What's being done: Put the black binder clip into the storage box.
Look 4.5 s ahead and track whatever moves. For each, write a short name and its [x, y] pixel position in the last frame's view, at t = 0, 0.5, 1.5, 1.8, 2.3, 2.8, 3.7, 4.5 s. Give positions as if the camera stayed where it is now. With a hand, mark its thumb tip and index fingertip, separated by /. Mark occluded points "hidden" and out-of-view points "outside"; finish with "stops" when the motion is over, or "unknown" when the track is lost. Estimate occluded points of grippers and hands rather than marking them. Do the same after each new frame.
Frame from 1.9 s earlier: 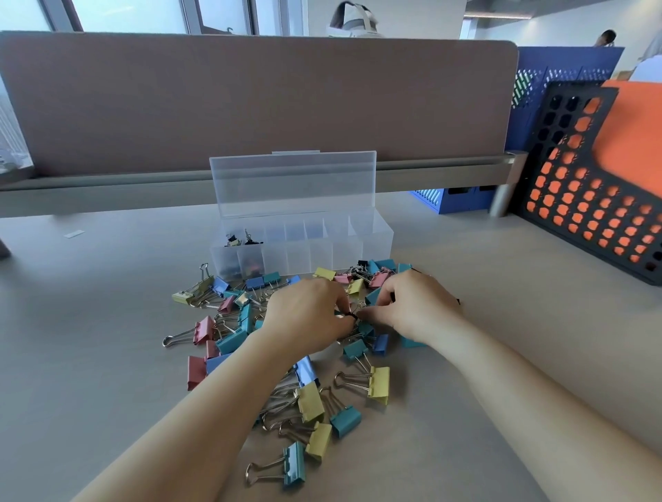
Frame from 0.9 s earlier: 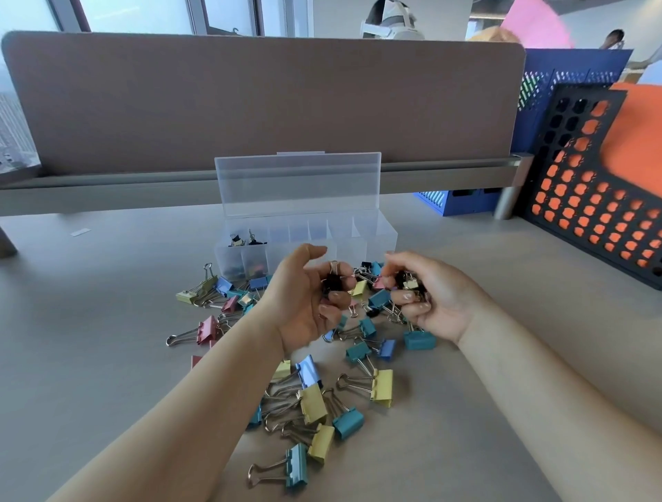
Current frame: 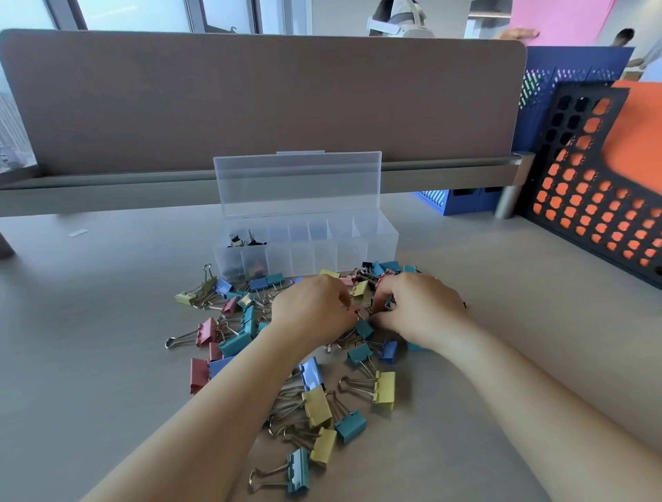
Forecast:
left hand: [355, 301]/[352, 295] [359, 304]/[352, 298] [332, 249]/[343, 267] [339, 270]/[355, 271] [328, 269]/[334, 274] [365, 279]/[357, 268] [344, 259]/[346, 266] [332, 241]/[348, 246]
right hand: [365, 310]/[373, 304] [379, 297]/[388, 315] [367, 277]/[355, 285] [385, 271]/[371, 273] [376, 277]/[390, 290] [367, 289]/[370, 283] [395, 234]/[391, 238] [351, 282]/[351, 278]

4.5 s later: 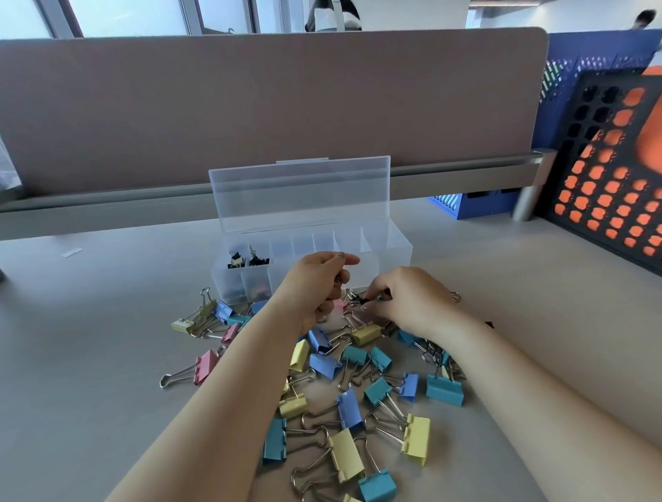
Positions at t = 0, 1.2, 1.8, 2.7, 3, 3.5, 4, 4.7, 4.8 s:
bunch of small black binder clips: hidden hidden hidden hidden hidden hidden [333, 269] [385, 301] hidden
bunch of small black and pastel binder clips: hidden hidden hidden [451, 270] [455, 283] hidden hidden hidden hidden
left hand: [340, 258]/[358, 262] [356, 288]/[347, 285] [359, 289]/[350, 281] [344, 286]/[342, 282] [342, 279]/[341, 282] [355, 284]/[345, 281] [347, 259]/[348, 261] [401, 289]/[428, 284] [416, 282]/[432, 297]
right hand: [362, 303]/[362, 297] [397, 283]/[416, 294] [384, 282]/[395, 295] [427, 235]/[426, 248] [419, 256]/[427, 254] [416, 271]/[428, 277] [406, 298]/[423, 304] [466, 289]/[472, 300] [460, 290]/[467, 304]

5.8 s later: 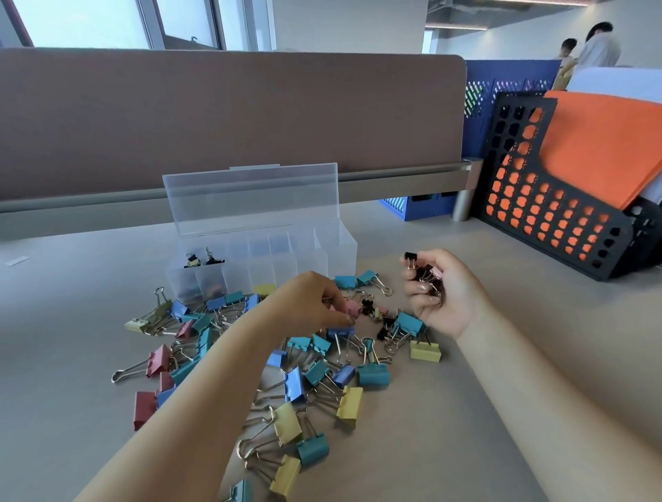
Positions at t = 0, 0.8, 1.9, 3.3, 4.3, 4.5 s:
bunch of small black and pastel binder clips: [426, 276] [296, 232] [213, 258] stops
left hand: [356, 319]/[346, 319] [194, 225]/[203, 228] [150, 193]/[195, 203] [186, 261]/[200, 253] [356, 307]/[356, 299] [378, 323]/[378, 317]
right hand: [411, 257]/[401, 264] [282, 210]/[275, 220] [224, 183]/[187, 217] [236, 245]/[211, 256] [400, 294]/[394, 294] [390, 321]/[394, 316]

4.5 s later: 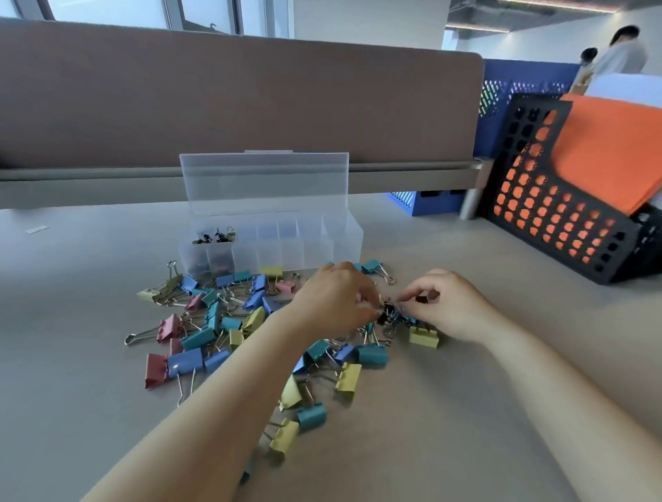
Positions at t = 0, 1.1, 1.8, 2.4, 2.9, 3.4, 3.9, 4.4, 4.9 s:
bunch of small black, teal and pink binder clips: hidden hidden [419, 294] hidden hidden [431, 282] [423, 286] [436, 283] [449, 280]
left hand: [380, 308]/[381, 303] [365, 329]/[369, 313] [376, 303]/[371, 291] [374, 304]/[385, 299] [384, 318]/[384, 305] [383, 317]/[380, 308] [372, 253]/[378, 259] [370, 284]/[376, 280] [391, 289]/[383, 281]
right hand: [392, 307]/[396, 302] [396, 299]/[383, 305] [382, 296]/[391, 300] [409, 290]/[410, 293] [392, 313]/[400, 304] [414, 263]/[413, 280] [384, 300]/[410, 298] [383, 305]/[401, 306] [444, 259]/[436, 271]

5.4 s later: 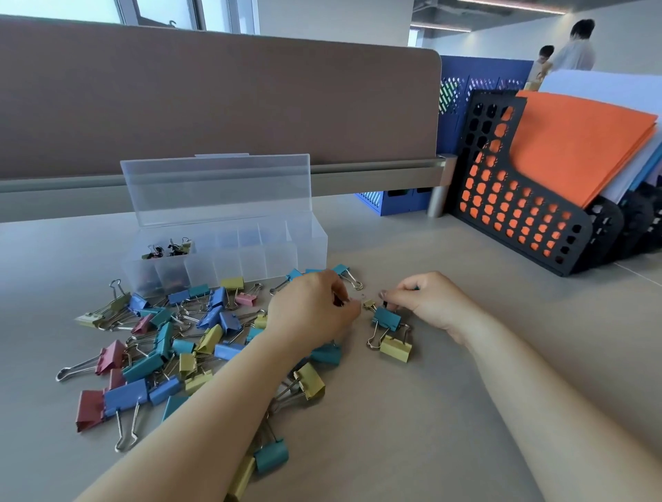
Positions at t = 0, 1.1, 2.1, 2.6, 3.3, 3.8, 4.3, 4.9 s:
bunch of small black, teal and pink binder clips: hidden hidden hidden [377, 294] [385, 293] hidden hidden [368, 282]
bunch of small black binder clips: [338, 300] hidden hidden [332, 301] [308, 281] [289, 266] hidden hidden
left hand: [358, 295]/[346, 295] [345, 267]/[342, 286] [334, 292]/[344, 282] [327, 296]/[344, 279] [326, 248]/[320, 267] [291, 247]/[304, 251] [332, 291]/[304, 287] [333, 311]/[320, 300]
right hand: [377, 290]/[384, 306] [366, 290]/[373, 291] [360, 282]/[359, 284] [347, 311]/[346, 299] [351, 272]/[369, 273] [327, 303]/[334, 296] [337, 277]/[342, 278] [351, 270]/[346, 270]

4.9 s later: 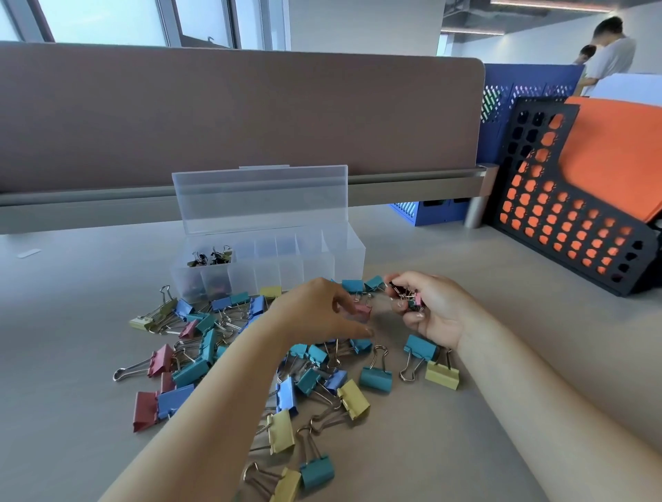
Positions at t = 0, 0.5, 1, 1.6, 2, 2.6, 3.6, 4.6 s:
bunch of small black, teal and pink binder clips: [408, 296] [389, 298] [374, 291] [369, 298] [389, 295] [384, 300] hidden [338, 264]
bunch of small black binder clips: hidden [301, 307] [290, 301] hidden hidden hidden hidden [245, 261]
left hand: [374, 325]/[359, 313] [328, 330]/[325, 326] [310, 318]/[312, 318] [325, 303]/[323, 291] [302, 293]/[307, 290] [326, 306]/[321, 306] [353, 313]/[356, 310] [246, 237]/[251, 250]
right hand: [390, 283]/[385, 283] [364, 304]/[366, 308] [364, 293]/[352, 295] [358, 302]/[354, 304] [373, 309]/[366, 301] [364, 312]/[356, 311] [361, 314]/[363, 317] [326, 235]/[318, 250]

